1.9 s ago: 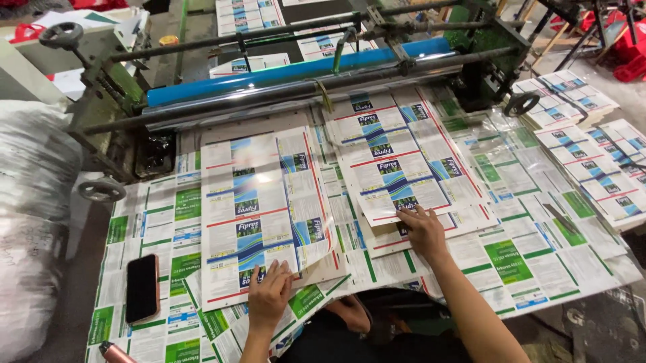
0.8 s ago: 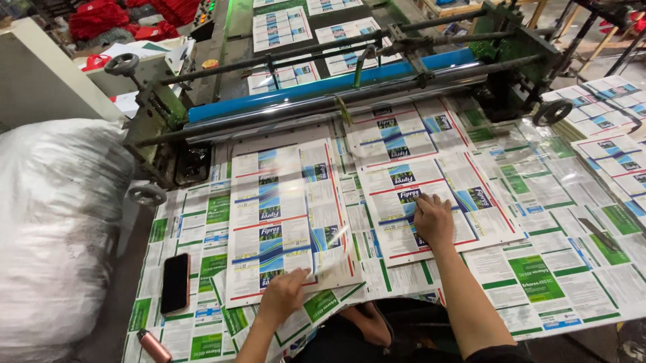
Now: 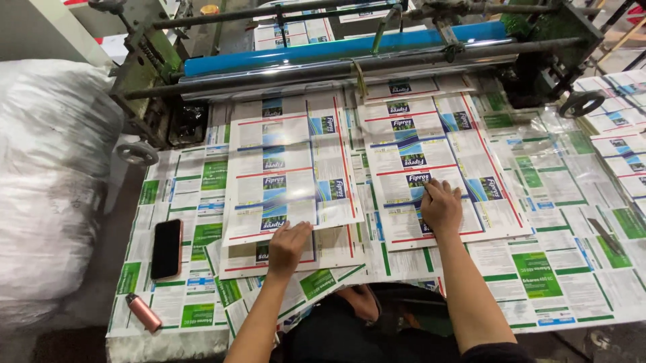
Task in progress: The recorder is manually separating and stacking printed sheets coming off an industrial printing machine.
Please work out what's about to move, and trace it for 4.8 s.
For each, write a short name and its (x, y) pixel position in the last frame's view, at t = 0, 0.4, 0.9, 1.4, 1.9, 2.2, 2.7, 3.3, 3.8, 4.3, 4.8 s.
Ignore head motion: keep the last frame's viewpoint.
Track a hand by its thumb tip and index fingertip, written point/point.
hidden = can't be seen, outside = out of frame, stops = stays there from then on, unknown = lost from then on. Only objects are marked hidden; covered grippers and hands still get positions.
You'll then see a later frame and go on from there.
printed Fipros sheet: (290, 171) (286, 143) (280, 116) (280, 116) (280, 116) (280, 116) (280, 116) (280, 116) (280, 116) hidden hidden
printed Fipros sheet: (436, 176) (436, 176) (436, 176) (438, 176) (437, 159) (439, 138) (444, 124) (381, 19) stops
printed Fipros sheet: (303, 252) (303, 252) (303, 252) (303, 252) (289, 191) (284, 188) (296, 197) (301, 191) (299, 173) (287, 149) (279, 118)
left hand: (301, 232)/(310, 225) (305, 205)/(311, 199) (310, 270)/(309, 245) (304, 261)/(304, 247) (300, 256)/(301, 251) (300, 254)/(301, 248) (303, 256)/(304, 251) (291, 224)/(290, 222) (292, 234)/(302, 227) (306, 220)/(304, 212) (304, 266)/(298, 246)
right hand: (427, 191)/(426, 183) (427, 189)/(426, 181) (419, 227)/(419, 208) (434, 222)/(434, 221) (427, 235)/(416, 222) (422, 214)/(412, 199) (427, 196)/(415, 177) (424, 192)/(420, 184) (427, 195)/(422, 187) (424, 200)/(422, 190) (430, 243)/(427, 226)

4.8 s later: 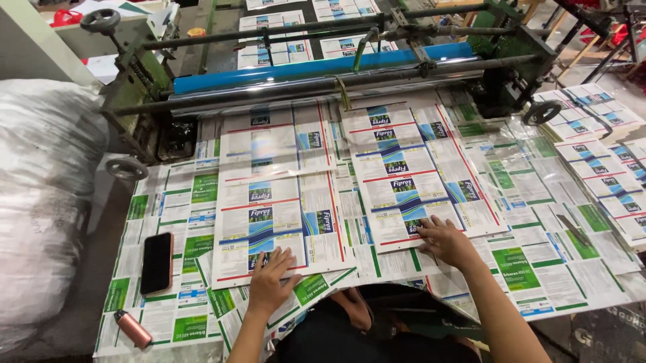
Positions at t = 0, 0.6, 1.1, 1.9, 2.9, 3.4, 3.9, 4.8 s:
printed Fipros sheet: (419, 169) (420, 167) (415, 144) (397, 108) (397, 108) (397, 108) (397, 108) hidden
printed Fipros sheet: (279, 224) (275, 210) (275, 204) (280, 196) (284, 169) (280, 152) (272, 123) (272, 123)
printed Fipros sheet: hidden hidden hidden (427, 184) (427, 184) (427, 184) (427, 184) (414, 160)
printed Fipros sheet: hidden hidden hidden hidden (283, 229) (283, 229) (283, 229) (277, 195)
left hand: (300, 278)/(293, 259) (295, 267)/(293, 258) (294, 267)/(292, 260) (278, 243)/(278, 245) (283, 232)/(292, 223) (291, 225)/(297, 219) (301, 276)/(295, 256) (295, 268)/(294, 256)
right hand: (421, 248)/(417, 231) (433, 240)/(421, 230) (419, 214)/(407, 202) (420, 198)/(412, 185) (421, 199)/(415, 189) (421, 204)/(414, 192) (416, 243)/(413, 224) (417, 235)/(410, 220)

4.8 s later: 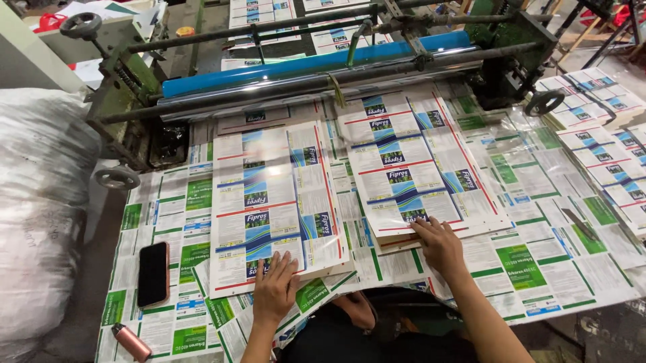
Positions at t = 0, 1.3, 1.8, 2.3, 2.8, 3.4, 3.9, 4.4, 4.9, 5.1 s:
printed Fipros sheet: (419, 166) (405, 131) (391, 111) (391, 111) (391, 111) (391, 111) hidden hidden hidden hidden
printed Fipros sheet: (275, 207) (273, 205) (277, 205) (270, 212) (271, 189) (275, 165) (292, 134) stops
printed Fipros sheet: hidden (436, 198) (436, 198) (436, 198) (436, 198) (436, 198) (436, 198) (495, 172) (457, 161) (439, 153)
printed Fipros sheet: hidden hidden hidden hidden (290, 248) (290, 248) (290, 248) (290, 248) (284, 208) (281, 209)
left hand: (296, 274)/(295, 261) (297, 275)/(295, 264) (289, 260)/(289, 255) (285, 270)/(292, 266) (283, 256)/(294, 247) (284, 234)/(290, 228) (287, 289)/(280, 263) (276, 282)/(268, 262) (287, 284)/(281, 266) (291, 283)/(285, 264)
right hand: (420, 237)/(413, 222) (415, 202)/(402, 187) (411, 199)/(404, 190) (411, 202)/(404, 193) (411, 201)/(404, 193) (409, 200)/(403, 192) (404, 246)/(404, 220) (413, 228)/(413, 230) (413, 244)/(407, 234) (419, 241)/(406, 223)

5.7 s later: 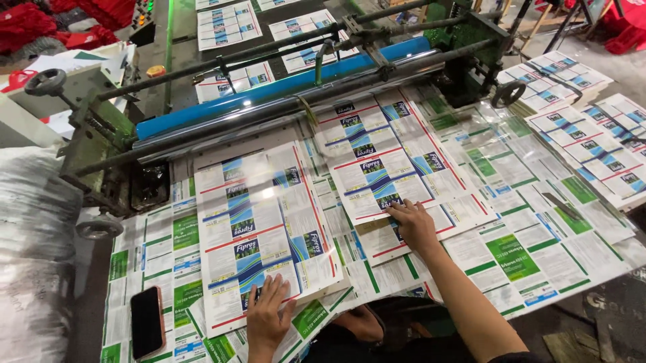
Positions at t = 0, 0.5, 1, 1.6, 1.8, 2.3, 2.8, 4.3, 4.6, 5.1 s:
printed Fipros sheet: (384, 156) (378, 145) (358, 127) (358, 127) (358, 127) (358, 127) (358, 127) hidden hidden hidden
printed Fipros sheet: (264, 234) (267, 234) (261, 232) (263, 224) (263, 218) (256, 194) (234, 82) stops
printed Fipros sheet: hidden (404, 209) (404, 209) (404, 209) (404, 209) (404, 209) (404, 209) (373, 159) (373, 149) (365, 133)
printed Fipros sheet: hidden hidden hidden hidden (236, 311) (236, 311) (236, 311) (203, 247) (213, 235) (236, 240)
left hand: (293, 298)/(287, 283) (295, 300)/(289, 285) (276, 281)/(273, 272) (276, 293)/(283, 281) (274, 283)/(282, 271) (272, 250)/(279, 240) (296, 294)/(288, 273) (280, 290)/(279, 289) stops
right hand: (399, 218)/(387, 207) (400, 209)/(385, 196) (395, 205)/(383, 195) (395, 204)/(387, 195) (397, 206)/(388, 196) (397, 203)/(387, 194) (396, 228)/(390, 210) (405, 224)/(389, 210) (395, 207)/(381, 197) (392, 206)/(383, 198)

